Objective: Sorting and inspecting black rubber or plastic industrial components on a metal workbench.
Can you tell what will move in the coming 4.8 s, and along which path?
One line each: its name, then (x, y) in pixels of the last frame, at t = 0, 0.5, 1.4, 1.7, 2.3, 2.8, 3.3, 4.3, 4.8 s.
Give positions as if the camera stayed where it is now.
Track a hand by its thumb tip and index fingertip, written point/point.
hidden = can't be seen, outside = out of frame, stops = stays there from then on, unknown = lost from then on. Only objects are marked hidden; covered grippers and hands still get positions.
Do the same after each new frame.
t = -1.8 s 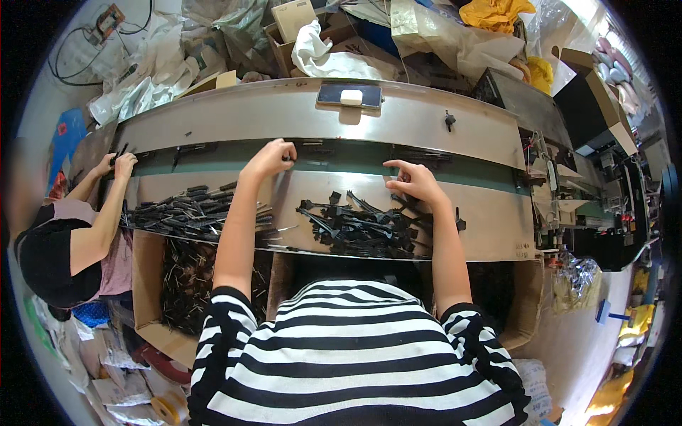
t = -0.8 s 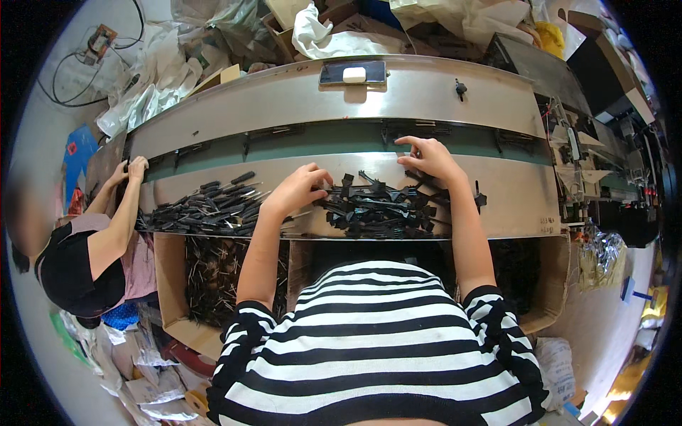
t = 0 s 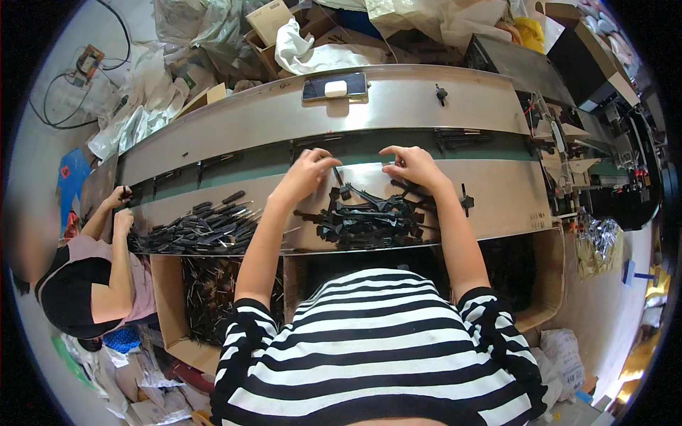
black plastic brush: (338, 177) (285, 165) (334, 151) (334, 151) (334, 151) hidden hidden hidden hidden
black plastic brush: hidden hidden (298, 204) (269, 172) (313, 159) (363, 154) (409, 151) (423, 139) (418, 142)
black plastic brush: (313, 216) (313, 216) (313, 216) (313, 216) (305, 219) (305, 218) (305, 217) (343, 148) (343, 148)
black plastic brush: hidden (362, 194) (362, 194) (362, 194) (362, 194) (362, 194) (362, 194) (368, 197) (330, 155)
left hand: (324, 173)/(333, 162) (284, 170)/(282, 163) (291, 213)/(290, 203) (263, 176)/(259, 167) (295, 225)/(297, 211) (296, 223)/(296, 213) (296, 223)/(296, 211) (356, 198)/(363, 189) (316, 164)/(318, 155)
right hand: (383, 171)/(384, 154) (383, 172)/(384, 155) (385, 177)/(384, 156) (384, 176)/(383, 156) (383, 173)/(383, 159) (389, 154)/(397, 155) (406, 149)/(421, 151) (414, 136)/(419, 132) (410, 139)/(412, 137)

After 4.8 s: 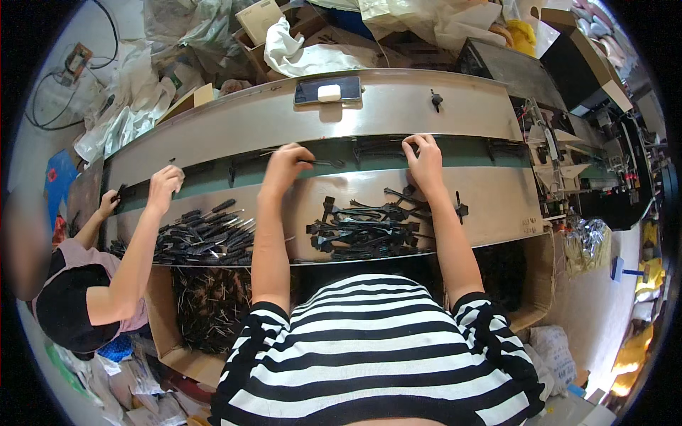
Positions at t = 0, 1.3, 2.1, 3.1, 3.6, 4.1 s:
black plastic brush: (412, 149) (417, 150) (408, 180) (409, 201) stops
black plastic brush: hidden hidden (378, 205) (367, 203) (308, 154) (338, 160)
left hand: (308, 170)/(310, 161) (362, 192)/(366, 186) (373, 209)/(378, 199) (364, 210)/(364, 203) (305, 161)/(299, 156) (362, 213)/(363, 200)
right hand: (404, 145)/(406, 143) (420, 154)/(414, 148) (421, 186)/(421, 180) (414, 203)/(411, 197) stops

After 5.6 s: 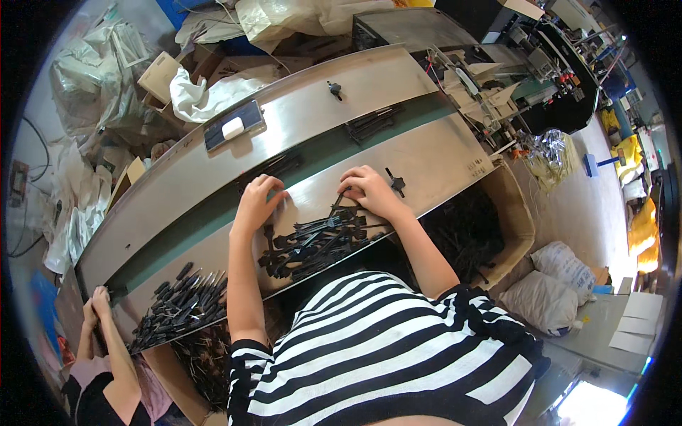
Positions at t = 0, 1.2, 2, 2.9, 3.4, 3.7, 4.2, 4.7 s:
black plastic brush: (341, 197) (338, 190) (334, 190) (336, 189) (336, 188) (336, 188) (313, 171) (310, 160)
black plastic brush: (279, 174) (373, 127) hidden hidden hidden hidden hidden hidden
black plastic brush: hidden (325, 222) (322, 207) (259, 198) (282, 180) (308, 166) stops
black plastic brush: hidden hidden hidden (318, 222) (318, 222) (321, 222) (309, 202) (212, 193)
left hand: (284, 193)/(278, 186) (319, 228)/(319, 221) (311, 215)/(310, 209) (249, 199)/(250, 196) (273, 192)/(268, 188) (314, 232)/(305, 225) (310, 213)/(304, 209) (218, 198)/(211, 196)
right hand: (347, 196)/(343, 191) (354, 183)/(351, 179) stops

